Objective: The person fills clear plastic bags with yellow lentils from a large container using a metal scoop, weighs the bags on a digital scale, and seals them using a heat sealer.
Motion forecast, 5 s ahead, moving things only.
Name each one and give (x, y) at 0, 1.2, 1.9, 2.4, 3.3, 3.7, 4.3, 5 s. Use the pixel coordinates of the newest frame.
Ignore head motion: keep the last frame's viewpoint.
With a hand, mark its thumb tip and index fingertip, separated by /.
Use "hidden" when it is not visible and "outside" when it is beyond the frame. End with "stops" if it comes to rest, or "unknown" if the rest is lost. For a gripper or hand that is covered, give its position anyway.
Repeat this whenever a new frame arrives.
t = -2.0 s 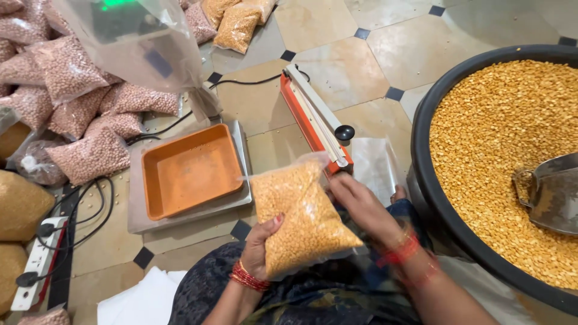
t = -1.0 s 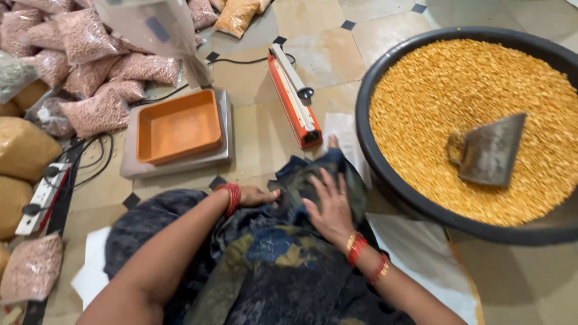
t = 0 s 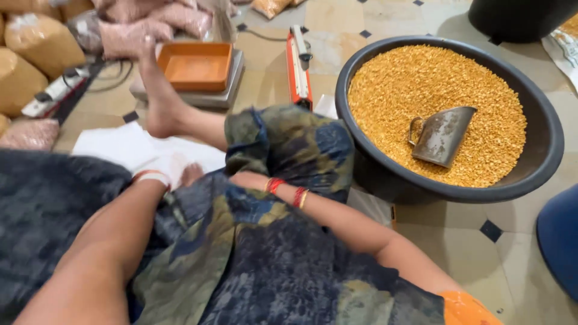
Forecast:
clear plastic lentil bag: hidden hidden hidden hidden hidden hidden (138, 206) (167, 114)
left hand: (216, 177)/(211, 167) (180, 156)/(179, 157) (199, 123)/(201, 117) (160, 93)/(160, 97) (156, 123)/(157, 126) (117, 212)/(118, 214) (123, 215)/(112, 221) (174, 117)/(173, 121)
right hand: (242, 193)/(244, 196) (237, 155)/(242, 148) (218, 65)/(221, 65) (255, 107)/(258, 103) (254, 141)/(255, 135) (258, 154)/(261, 153) (253, 126)/(257, 125) (340, 125)/(342, 120)

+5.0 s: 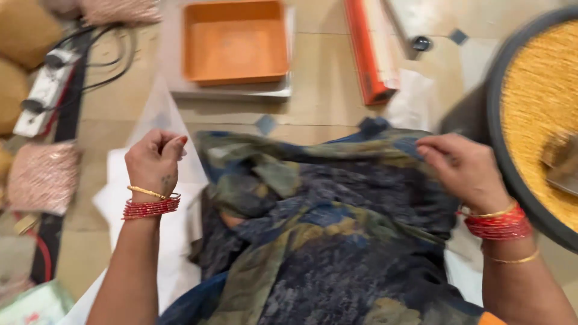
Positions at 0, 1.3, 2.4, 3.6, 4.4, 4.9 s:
clear plastic lentil bag: (168, 135) (312, 138) (313, 114) (335, 119) (338, 129) (327, 140)
metal scoop with handle: (562, 162) (562, 162) (562, 162) (562, 162) (540, 133) (533, 157)
left hand: (178, 138)/(178, 142) (323, 173)/(307, 172) (323, 155)/(312, 157) (311, 153)/(333, 123) (307, 150)/(327, 118) (304, 158)/(325, 128)
right hand: (424, 150)/(423, 140) (362, 136)/(370, 116) (368, 121)/(363, 103) (335, 161)/(332, 153) (546, 112)/(558, 126) (534, 141)/(539, 140)

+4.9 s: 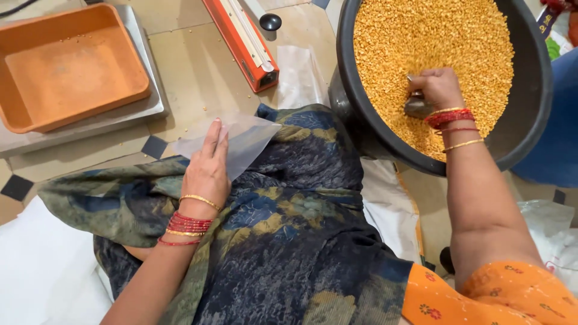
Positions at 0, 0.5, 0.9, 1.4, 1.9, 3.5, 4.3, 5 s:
clear plastic lentil bag: (232, 143) (230, 134) (241, 110) (212, 102) (177, 91) (148, 64) (136, 83) (156, 69)
metal scoop with handle: (417, 102) (447, 57) (340, 109) (263, 77) (459, 42) (444, 41) (93, 35) (455, 69)
left hand: (214, 169)/(224, 131) (214, 162)/(216, 115) (221, 130)/(226, 97) (238, 127)/(215, 87) (135, 77)/(107, 21) (141, 81)/(81, 40) (137, 83)/(84, 43) (245, 140)/(243, 129)
right hand: (416, 85)/(419, 84) (509, 56)/(510, 71) (398, 90)/(395, 83) (234, 138)/(242, 131) (480, 30)/(486, 28) (503, 59)/(500, 63) (126, 39)/(142, 26) (449, 71)/(461, 69)

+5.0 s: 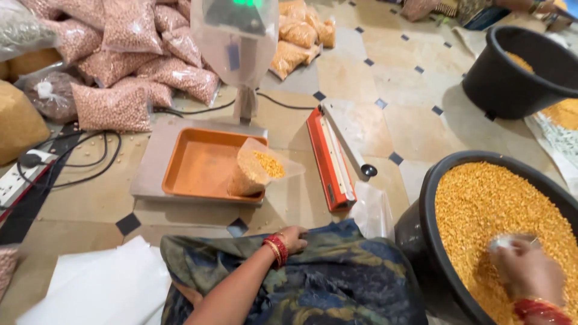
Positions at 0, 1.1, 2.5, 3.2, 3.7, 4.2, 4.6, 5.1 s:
clear plastic lentil bag: (257, 170) (241, 172) (246, 169) (245, 138) (297, 188) (284, 186) (287, 191) (281, 192)
metal scoop with handle: (510, 246) (500, 274) stops
left hand: (305, 245)/(304, 234) (297, 234)/(294, 227) (257, 193)/(259, 172) (246, 123)/(229, 131) (304, 159)/(291, 158) (273, 176)/(263, 180) (271, 178)/(270, 178) (257, 171)/(259, 175)
right hand: (504, 244)/(514, 246) (248, 155)/(249, 161) (295, 190)/(299, 195) (293, 179)/(294, 185) (316, 159)/(301, 155) (304, 176)/(303, 181) (305, 182)/(305, 184) (309, 177)/(306, 182)

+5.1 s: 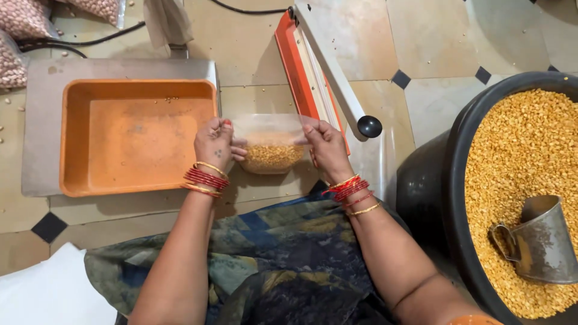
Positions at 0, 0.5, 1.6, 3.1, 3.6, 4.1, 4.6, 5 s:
clear plastic lentil bag: (270, 147) (267, 154) (283, 136) (287, 122) (287, 122) (287, 122) (287, 122) (292, 124)
orange heat sealer: (312, 77) (312, 77) (312, 77) (311, 89) (313, 93) (314, 91) (329, 77) (329, 77)
left hand: (231, 125)/(235, 128) (235, 127)/(240, 136) (296, 197)/(294, 173) (284, 192)/(283, 164) (281, 181)/(287, 165) (282, 179)/(285, 165) (280, 176)/(283, 161) (281, 175)/(284, 158)
right hand: (308, 128)/(304, 134) (280, 136)/(297, 126) (316, 118)/(321, 121) (350, 107)/(351, 115) (352, 103)/(351, 116) (354, 103)/(350, 114) (376, 105)/(368, 105) (295, 141)/(300, 128)

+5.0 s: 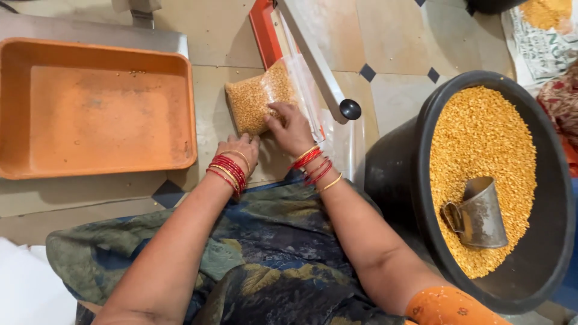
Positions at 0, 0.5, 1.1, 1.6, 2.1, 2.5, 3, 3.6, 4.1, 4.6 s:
clear plastic lentil bag: (265, 99) (272, 92) (277, 99) (289, 252) hidden hidden hidden hidden hidden hidden
empty clear plastic bag: (344, 149) (344, 149) (344, 149) (344, 149) (344, 149) (344, 149) (346, 138) (333, 150) (336, 143) (333, 176)
left hand: (251, 154)/(253, 138) (253, 148)/(250, 132) (245, 114)/(257, 88) (269, 246)/(270, 218) unknown
right hand: (267, 118)/(272, 105) (291, 98)/(282, 115) (305, 96)/(312, 118) (305, 215)/(274, 222) unknown

